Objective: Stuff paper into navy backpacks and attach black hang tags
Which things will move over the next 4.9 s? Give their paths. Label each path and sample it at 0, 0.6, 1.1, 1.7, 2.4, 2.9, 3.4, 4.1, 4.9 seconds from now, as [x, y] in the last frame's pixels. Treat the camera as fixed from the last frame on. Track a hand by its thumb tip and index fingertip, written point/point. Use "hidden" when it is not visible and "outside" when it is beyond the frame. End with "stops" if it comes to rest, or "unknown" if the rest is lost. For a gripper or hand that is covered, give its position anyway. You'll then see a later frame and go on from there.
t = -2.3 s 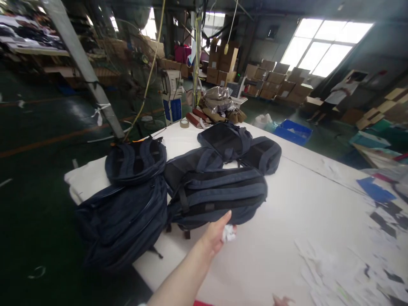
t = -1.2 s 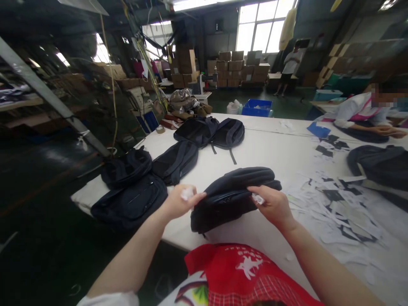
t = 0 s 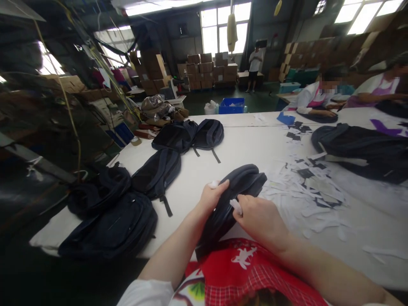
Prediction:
navy backpack: [229, 204] [221, 206] [217, 209] [216, 208] [218, 216] [217, 219] [206, 220] [216, 222] [215, 227]
crumpled white paper wad: [214, 184] [200, 192] [185, 196] [189, 184] [177, 205] [189, 209] [171, 211] [171, 213] [171, 216]
small white paper wad: [236, 206] [250, 173] [250, 175] [248, 203] [215, 234] hidden hidden hidden hidden
left hand: [231, 181]/[227, 188] [216, 189]/[212, 197] [202, 199]/[199, 201] [203, 184]/[202, 186] [194, 199]/[196, 201] [207, 205]/[206, 212] [188, 208]/[189, 212] [188, 213]/[191, 214] [189, 217]/[190, 220]
right hand: [239, 206]/[241, 207] [248, 171]/[252, 175] [251, 181]/[252, 183] [249, 209]/[251, 210] [217, 238]/[216, 243] unknown

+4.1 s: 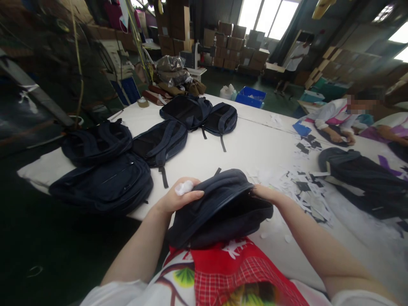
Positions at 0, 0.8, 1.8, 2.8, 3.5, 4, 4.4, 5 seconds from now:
navy backpack: [220, 208] [218, 211] [223, 198] [228, 188] [229, 190] [230, 187] [215, 182] [220, 187]
crumpled white paper wad: [184, 188] [183, 191] [204, 170] [220, 155] [221, 157] [219, 160] [192, 148] [193, 162]
left hand: [203, 193]/[203, 195] [203, 198]/[200, 200] [226, 174]/[218, 179] [239, 155]/[230, 161] [242, 157]/[232, 163] [240, 161]/[230, 166] [207, 151]/[201, 153] [206, 163]/[203, 163]
right hand: [251, 193]/[244, 194] [245, 196]/[241, 197] [248, 178]/[252, 189] [238, 196]/[241, 198] [250, 189]/[251, 192] [261, 162]/[260, 161] [254, 182]/[253, 183] [237, 196]/[238, 189]

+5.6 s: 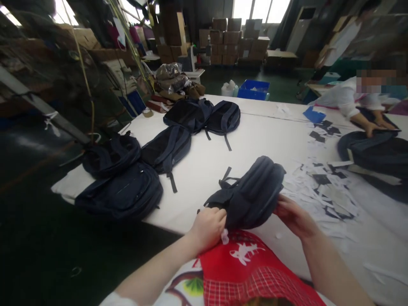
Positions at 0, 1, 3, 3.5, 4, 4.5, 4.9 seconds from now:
navy backpack: [250, 196] [213, 188] [199, 188] stops
crumpled white paper wad: [224, 236] [215, 218] [264, 214] [272, 211] [285, 204] [274, 207] [281, 208]
black hang tag set with string: hidden hidden [346, 205] [350, 191] [299, 210] [283, 215] [284, 219]
white printed tag card: hidden hidden hidden [313, 169] [343, 209] stops
left hand: [224, 221]/[223, 223] [211, 215]/[219, 207] [269, 213]/[267, 214] [281, 209]/[280, 208] [299, 209]/[296, 201] [289, 210]/[279, 209] [296, 214]/[283, 213]
right hand: [277, 201]/[267, 195] [254, 202]/[252, 201] [362, 197]/[358, 198] [363, 190]/[352, 187] [313, 209]/[301, 205] [351, 228]/[347, 224] outside

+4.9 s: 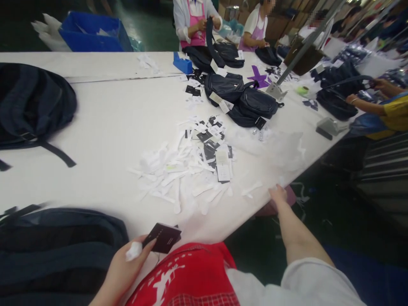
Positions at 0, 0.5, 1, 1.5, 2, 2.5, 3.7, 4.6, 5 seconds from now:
crumpled white paper wad: [134, 251] [149, 240] [107, 253] [112, 276] outside [64, 305] outside [64, 294] [85, 285]
black hang tag set with string: [163, 238] [172, 233] [150, 229] [154, 255] [149, 250] [139, 272] [139, 265] [144, 261] [147, 260]
left hand: [156, 241]/[151, 240] [167, 231]/[165, 231] [131, 240]/[132, 240] [137, 269]/[138, 267] [102, 300]/[108, 291] [80, 278]/[91, 273] [76, 297]/[91, 288] [103, 279]/[102, 270] [114, 277]/[120, 262]
right hand: [270, 189]/[276, 186] [251, 183]/[257, 180] [228, 174]/[235, 165] [140, 265]/[141, 251] [140, 247]/[148, 238] [131, 275]/[131, 272] [142, 269]/[133, 261] [139, 268]/[138, 261] [137, 272]/[134, 267]

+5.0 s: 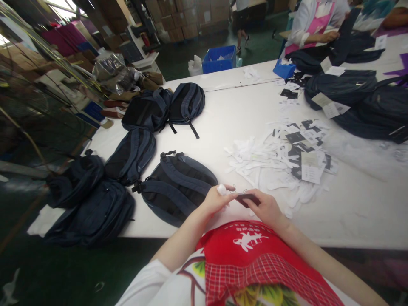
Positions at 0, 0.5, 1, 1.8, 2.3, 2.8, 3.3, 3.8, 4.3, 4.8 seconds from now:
navy backpack: [178, 189] [178, 189] [178, 189] [182, 189] [170, 189] [149, 205] [148, 210] [78, 238] stops
crumpled white paper wad: [221, 190] [221, 190] [211, 186] [171, 220] [147, 223] [137, 216] [116, 222] [111, 231] [138, 216] [143, 215]
black hang tag set with string: [247, 200] [246, 203] [243, 200] [157, 258] [136, 254] [112, 250] [99, 251] [117, 264] [139, 245] [141, 249]
left hand: [238, 193]/[234, 191] [233, 186]/[235, 191] [216, 175]/[220, 188] [182, 226]/[177, 229] [157, 241]/[157, 223] [145, 234]/[145, 225] [117, 241]/[134, 227] [114, 240]/[144, 227] [151, 214]/[157, 207] [159, 206]/[153, 208]
right hand: [246, 200]/[243, 197] [245, 201]/[241, 194] [243, 201]/[240, 198] [212, 203]/[216, 207] [196, 195]/[192, 197] [147, 231]/[151, 217] [170, 206]/[176, 198] [165, 238]/[180, 242] [149, 261]/[126, 246] [144, 266]/[121, 252]

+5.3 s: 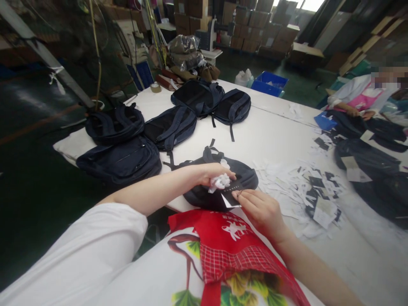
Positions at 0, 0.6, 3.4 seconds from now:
navy backpack: [220, 178] [214, 173] outside
crumpled white paper wad: [230, 184] [240, 185] hidden
right hand: [242, 201]/[233, 196] [253, 186]/[247, 172] [276, 173]/[272, 174]

